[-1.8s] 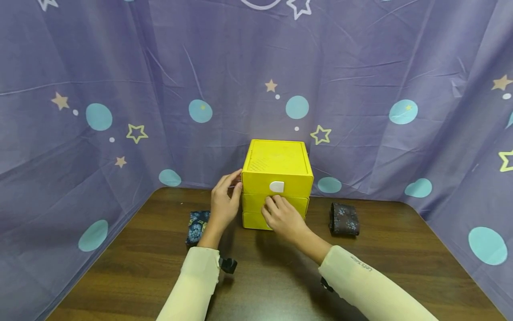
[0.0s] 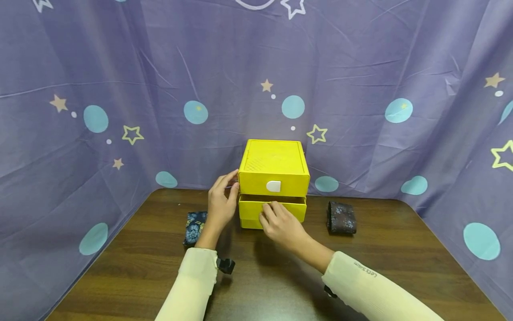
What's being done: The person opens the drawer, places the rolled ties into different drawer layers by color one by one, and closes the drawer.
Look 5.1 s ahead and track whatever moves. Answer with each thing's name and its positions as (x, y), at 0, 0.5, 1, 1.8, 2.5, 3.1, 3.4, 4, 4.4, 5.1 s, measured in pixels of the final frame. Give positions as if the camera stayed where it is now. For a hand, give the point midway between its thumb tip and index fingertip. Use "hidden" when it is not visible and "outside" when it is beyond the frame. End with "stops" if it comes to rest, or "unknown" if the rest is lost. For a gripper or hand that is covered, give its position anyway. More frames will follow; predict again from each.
yellow drawer with white tab: (273, 210) (272, 211) (273, 213) (273, 216) (273, 219) (273, 221) (274, 222) (273, 223) (273, 225) (273, 228)
right hand: (259, 212) (259, 215) (259, 219) (258, 225) (259, 231) (259, 237) (259, 238) (259, 241) (259, 244) (259, 251)

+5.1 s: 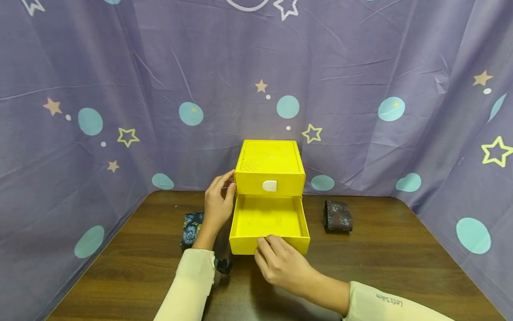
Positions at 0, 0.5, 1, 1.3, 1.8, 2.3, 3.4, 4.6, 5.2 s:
right hand: (256, 249) (255, 254) (255, 257) (253, 259) (251, 258) (261, 241) (312, 200) (322, 217) (325, 217)

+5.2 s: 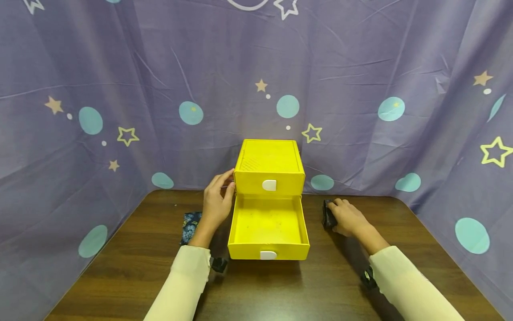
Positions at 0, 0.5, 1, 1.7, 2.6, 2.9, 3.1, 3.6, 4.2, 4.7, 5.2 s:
rolled dark brown floral tie: (335, 215) (335, 213) (335, 210) (337, 196) (335, 174) (330, 174) (324, 173) (305, 181) (279, 200) (272, 210) (271, 216)
right hand: (325, 217) (327, 214) (325, 213) (327, 199) (329, 178) (323, 178) (319, 178) (300, 187) (275, 205) (266, 217) (265, 220)

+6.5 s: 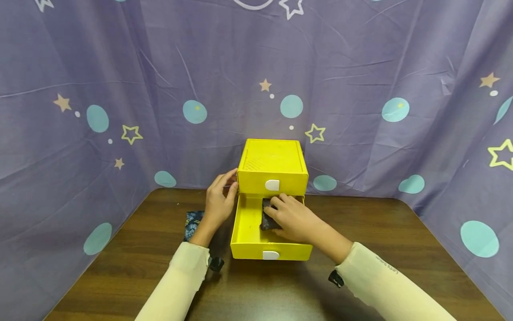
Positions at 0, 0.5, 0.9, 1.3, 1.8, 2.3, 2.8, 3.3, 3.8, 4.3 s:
right hand: (263, 221) (262, 224) (258, 223) (252, 235) (252, 254) (253, 262) (256, 260) (256, 256) (258, 253) (258, 252)

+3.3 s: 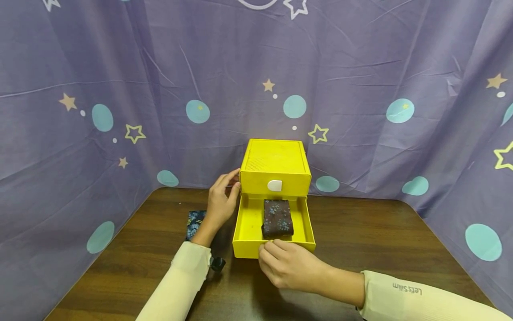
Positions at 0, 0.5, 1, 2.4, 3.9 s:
right hand: (258, 256) (260, 253) (260, 252) (261, 245) (260, 235)

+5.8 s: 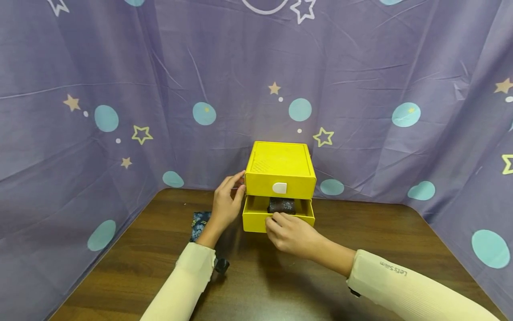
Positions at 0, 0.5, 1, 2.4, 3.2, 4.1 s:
right hand: (264, 226) (264, 224) (265, 220) (265, 213) (266, 207) (262, 210)

